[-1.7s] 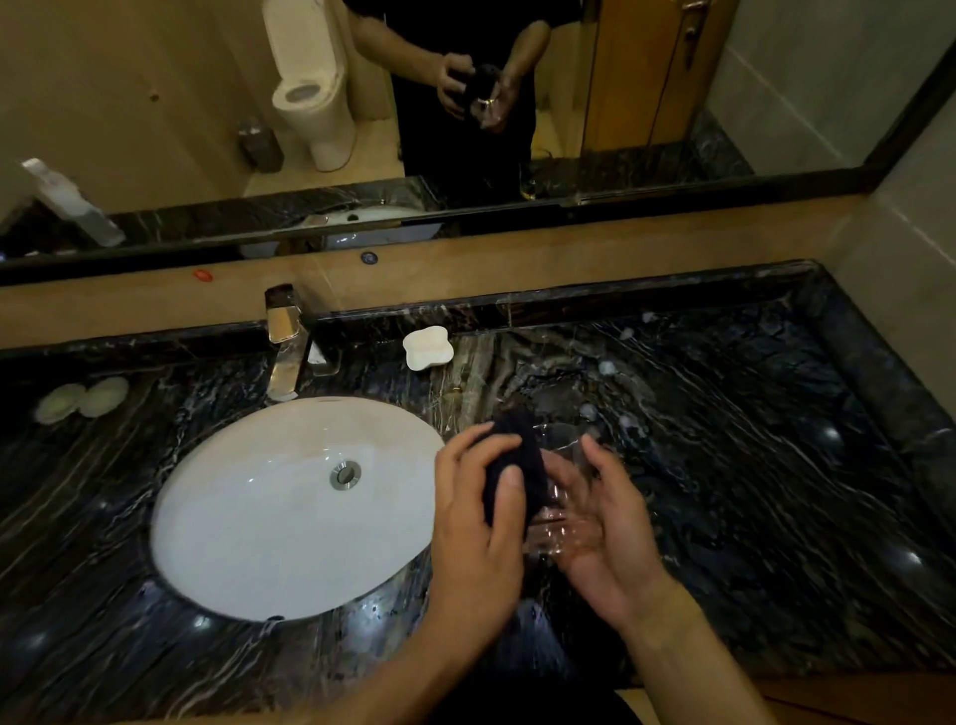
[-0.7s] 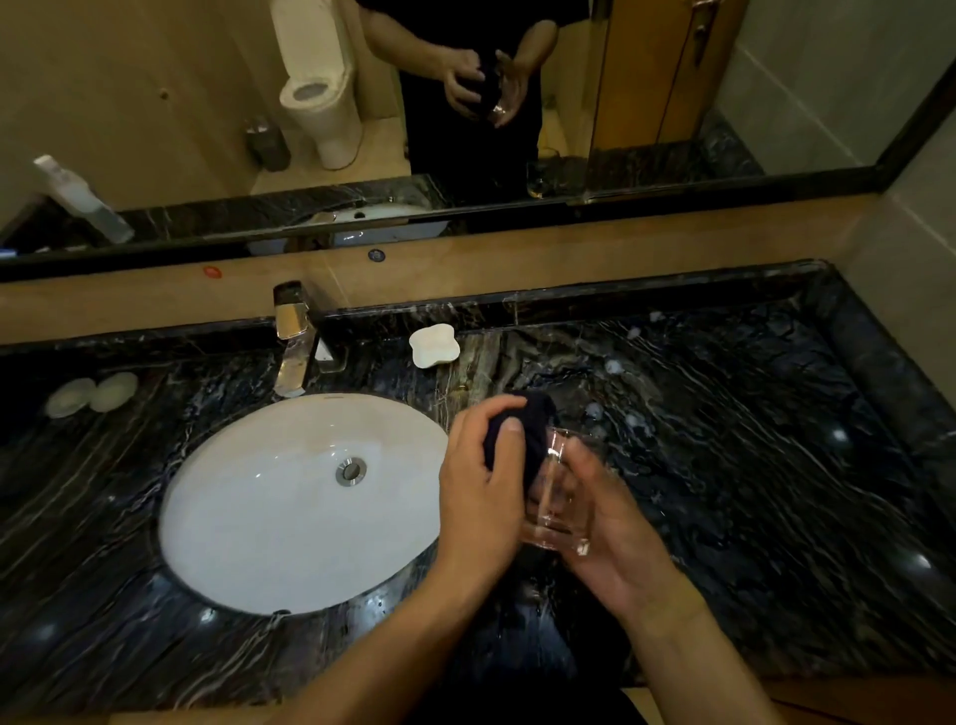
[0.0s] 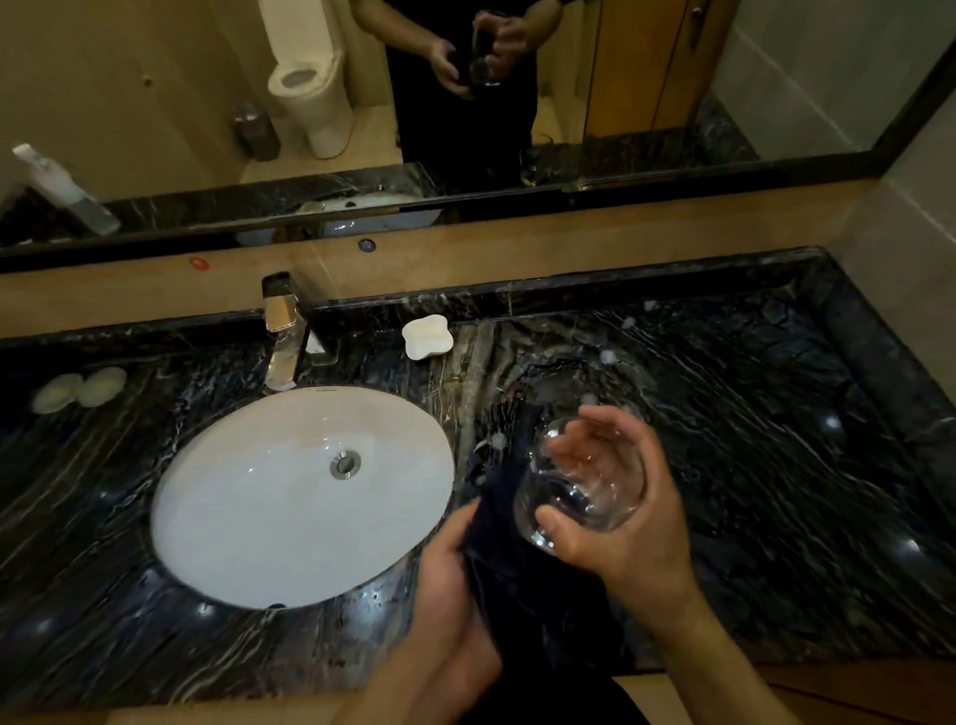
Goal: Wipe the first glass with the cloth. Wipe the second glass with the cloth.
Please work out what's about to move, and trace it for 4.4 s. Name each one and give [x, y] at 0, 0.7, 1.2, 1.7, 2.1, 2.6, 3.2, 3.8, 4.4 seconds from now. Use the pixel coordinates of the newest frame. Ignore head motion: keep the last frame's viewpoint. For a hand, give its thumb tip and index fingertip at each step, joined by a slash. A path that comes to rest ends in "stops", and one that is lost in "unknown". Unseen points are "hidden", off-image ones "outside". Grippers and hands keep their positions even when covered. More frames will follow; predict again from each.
clear drinking glass: [580, 481] [528, 454] [519, 462] [525, 470] [543, 471] stops
clear drinking glass: hidden hidden hidden hidden [632, 527] [640, 546] [675, 575] [585, 513] [586, 565]
dark navy cloth: [523, 553] [418, 561] [397, 570] [428, 583] [483, 604] [516, 588] [638, 546] [563, 514] [597, 563]
left hand: [508, 500]/[566, 497] [408, 527]/[437, 534] [400, 531]/[427, 544] [434, 554]/[453, 561] [482, 567]/[503, 571] [527, 547]/[534, 532] [660, 630]/[661, 524] [601, 581]/[608, 521] [574, 601]/[616, 577]
right hand: [534, 511]/[579, 413] [493, 472]/[544, 410] [498, 476]/[537, 437] [507, 504]/[557, 459] [582, 550]/[674, 489] [610, 555]/[643, 510] [617, 603]/[633, 495] [613, 531]/[605, 469] [578, 484]/[571, 537]

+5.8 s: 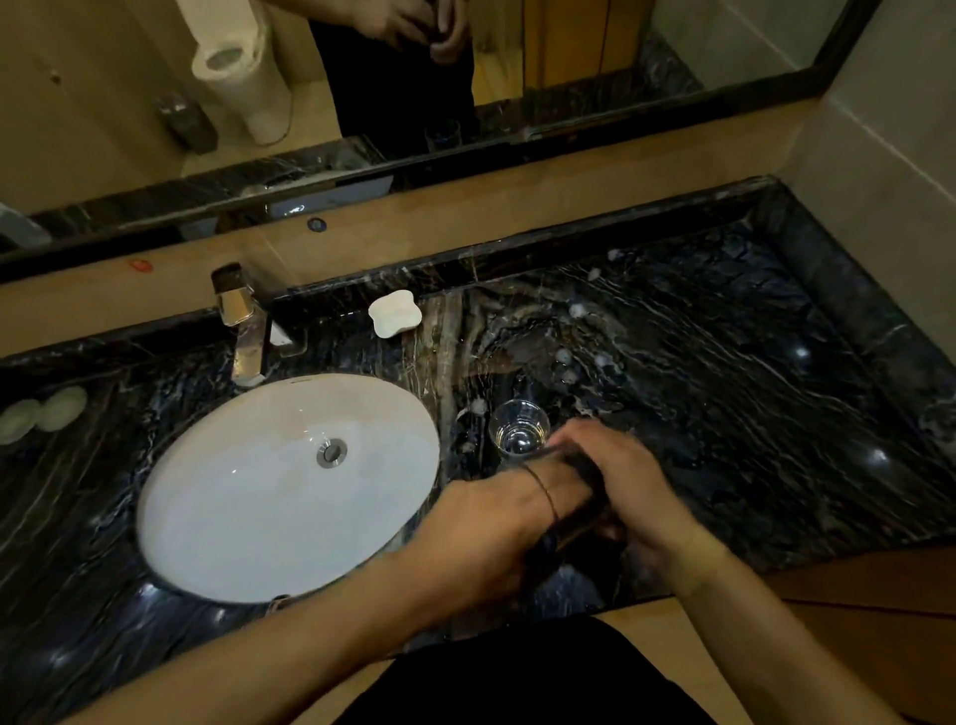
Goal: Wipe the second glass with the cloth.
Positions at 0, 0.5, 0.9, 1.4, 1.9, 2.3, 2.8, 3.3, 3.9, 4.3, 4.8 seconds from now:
clear drinking glass: [565, 496] [547, 445] [555, 490] [560, 460] [543, 458] [568, 507] [546, 466] [532, 470] [534, 469] [554, 501] [532, 489]
dark navy cloth: [568, 516] [517, 475] [561, 496] [551, 462] [510, 482] [577, 514] [532, 471] [508, 493] [504, 488] [548, 518] [527, 490]
left hand: [550, 532]/[602, 486] [574, 504]/[583, 446] [512, 527]/[575, 487] [574, 511]/[591, 437] [556, 502]/[567, 462] [534, 552]/[586, 509] [564, 514]/[571, 464] [550, 499]/[558, 465] [546, 502]/[555, 468] [539, 537]/[573, 484] [526, 540]/[546, 492]
right hand: [561, 422]/[543, 456] [587, 414]/[557, 396] [542, 419]/[521, 470] [589, 399]/[555, 414] [558, 449]/[543, 414] [543, 444]/[536, 485] [579, 422]/[548, 431] [567, 446]/[541, 432] [554, 443]/[533, 434] [540, 441]/[525, 481] [524, 542]/[501, 425]

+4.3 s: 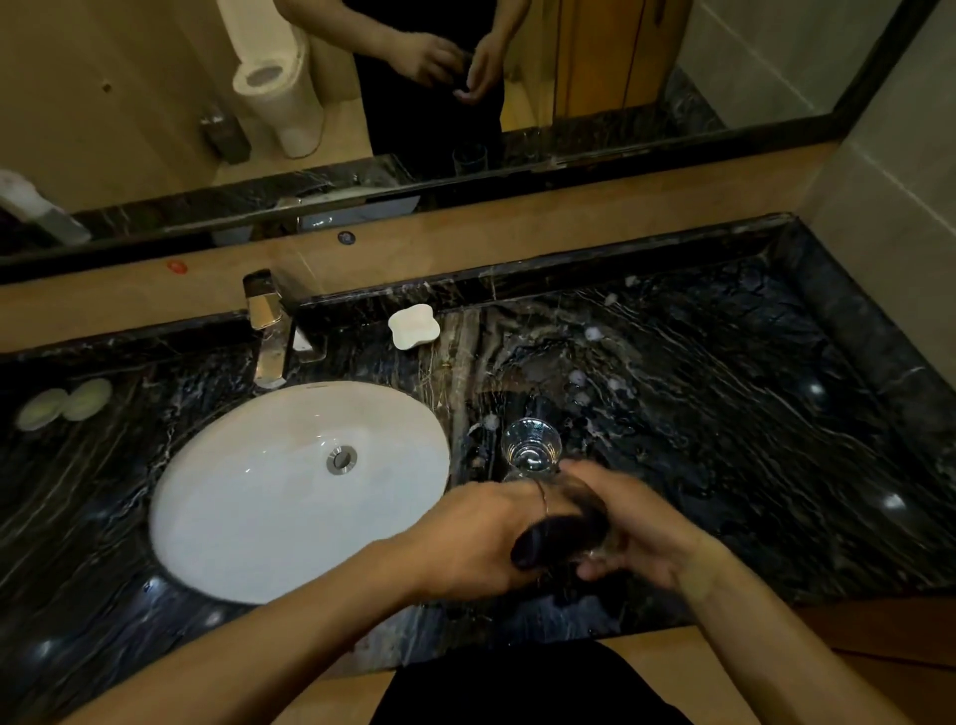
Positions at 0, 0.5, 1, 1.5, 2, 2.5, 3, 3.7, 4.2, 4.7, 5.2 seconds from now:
clear drinking glass: [565, 519] [545, 505] [585, 471] [553, 488] [574, 470] [588, 481] [555, 513] [548, 487] [597, 464] [572, 478] [577, 454]
dark navy cloth: [559, 535] [540, 505] [546, 470] [528, 422] [540, 435] [554, 453] [526, 436] [504, 430] [557, 466] [543, 418] [536, 434]
left hand: [549, 554]/[585, 503] [536, 556]/[558, 509] [581, 512]/[560, 442] [538, 415]/[550, 393] [549, 441]/[563, 416] [564, 454]/[582, 440] [532, 420]/[552, 407] [502, 422]/[522, 404] [558, 478]/[573, 455] [546, 415]/[560, 395] [536, 430]/[550, 403]
right hand: [553, 458]/[536, 498] [534, 558]/[516, 441] [597, 407]/[562, 427] [560, 423]/[542, 416] [565, 403]/[551, 409] [601, 418]/[562, 431] [545, 446]/[529, 454] [571, 431]/[542, 425] [604, 413]/[561, 418] [571, 415]/[532, 426] [593, 418]/[548, 406]

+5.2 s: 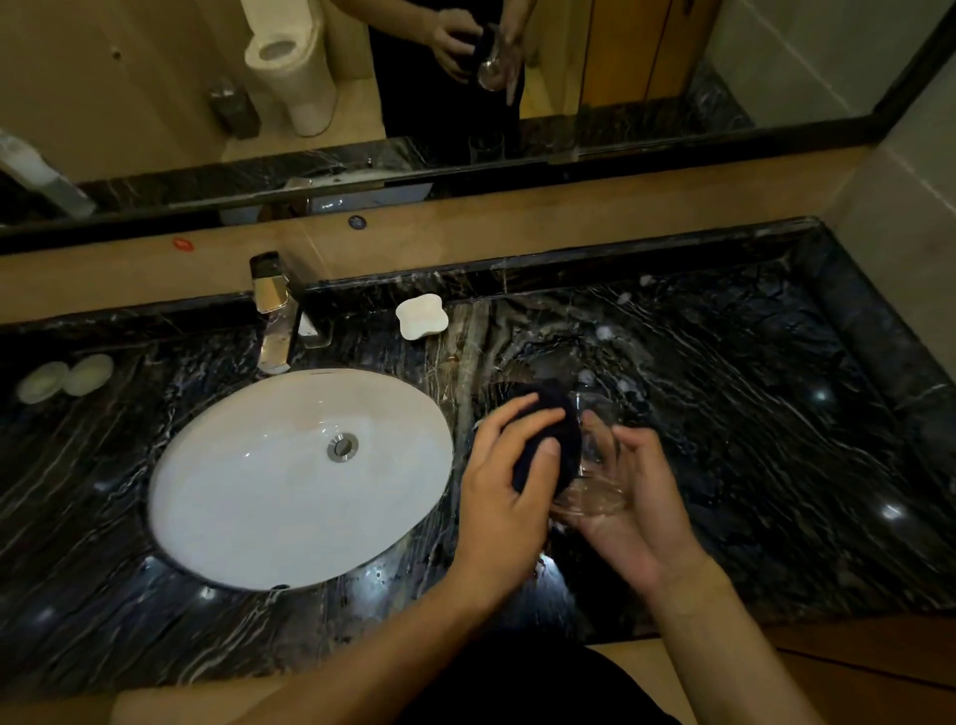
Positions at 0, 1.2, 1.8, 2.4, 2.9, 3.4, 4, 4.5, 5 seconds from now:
clear drinking glass: [589, 460] [602, 460] [564, 465] [595, 463] [573, 469] [570, 462] [587, 457] [590, 463] [562, 461]
dark navy cloth: [548, 438] [556, 464] [523, 426] [550, 450] [539, 448] [524, 417] [548, 448] [540, 474] [518, 440]
left hand: [549, 434]/[564, 407] [557, 481]/[570, 451] [526, 406]/[544, 386] [552, 450]/[568, 425] [543, 446]/[557, 413] [527, 407]/[545, 384] [552, 447]/[567, 422] [543, 455]/[552, 424] [514, 422]/[536, 399]
right hand: [608, 424]/[561, 409] [602, 416]/[555, 416] [562, 438]/[550, 417] [603, 408]/[549, 413] [560, 422]/[562, 413] [582, 399]/[531, 422] [593, 407]/[539, 418] [600, 407]/[556, 429] [553, 450]/[553, 408]

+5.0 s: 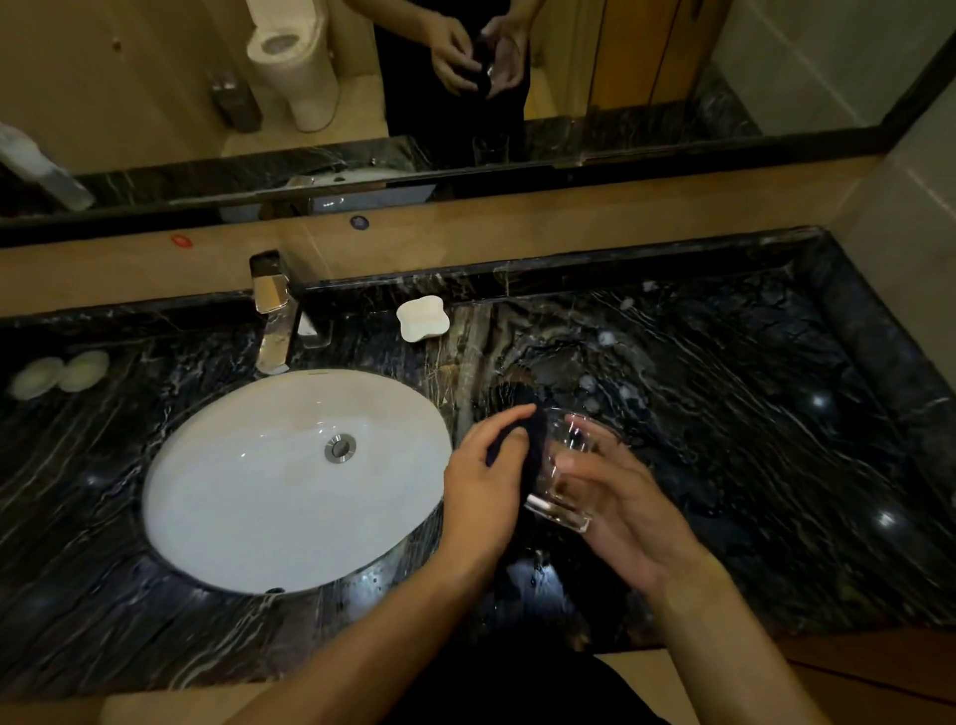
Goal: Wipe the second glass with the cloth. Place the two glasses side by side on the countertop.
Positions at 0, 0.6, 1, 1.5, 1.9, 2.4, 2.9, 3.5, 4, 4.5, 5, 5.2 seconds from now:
clear drinking glass: hidden hidden hidden [538, 456] [538, 456] [538, 456] [537, 458] [423, 600] outside outside outside outside
clear drinking glass: [565, 472] [563, 458] [551, 467] [642, 471] [621, 458] [632, 473] [644, 528] [538, 591] outside outside outside outside
dark navy cloth: [520, 448] [530, 548] [530, 568] [461, 515] [426, 342] [425, 324] [425, 324] [425, 324] [425, 324] hidden hidden hidden
left hand: [516, 431]/[539, 408] [520, 485]/[574, 482] [524, 481]/[578, 475] [451, 460]/[481, 473] [415, 349]/[439, 333] [484, 394]/[501, 327] [554, 498]/[538, 427] [458, 648]/[410, 561] outside outside outside outside
right hand: [556, 462]/[557, 417] [513, 486]/[568, 403] [499, 508]/[551, 399] [600, 492]/[644, 411] [579, 470]/[630, 411] [585, 490]/[641, 437] [599, 554]/[646, 489] [498, 649]/[521, 550] outside outside outside outside

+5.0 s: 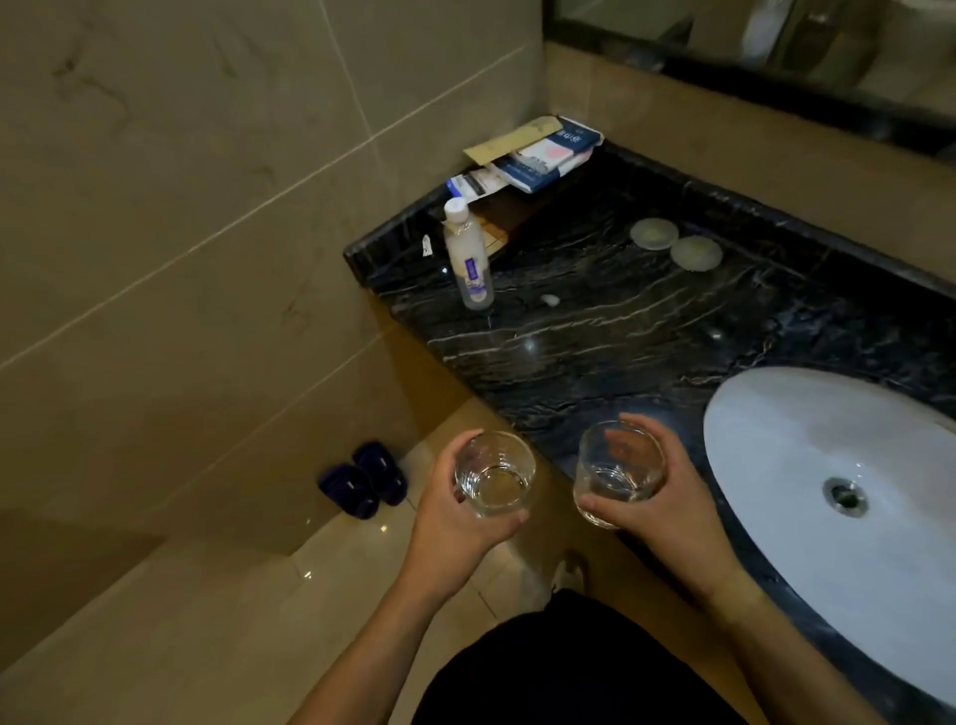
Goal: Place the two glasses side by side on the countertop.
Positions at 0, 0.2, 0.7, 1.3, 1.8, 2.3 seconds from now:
clear drinking glass: [494, 472] [520, 417] [603, 332] [615, 247] [620, 225] [661, 194]
clear drinking glass: [618, 471] [644, 416] [705, 360] [671, 296] [674, 256] [718, 196]
left hand: [532, 512]/[488, 431] [556, 455]/[516, 380] [621, 374]/[611, 300] [615, 280]/[632, 222] [626, 252]/[632, 197] [669, 217]/[666, 171]
right hand: [580, 506]/[617, 417] [605, 456]/[640, 370] [653, 383]/[712, 323] [620, 300]/[694, 275] [629, 257]/[695, 244] [679, 206]/[735, 181]

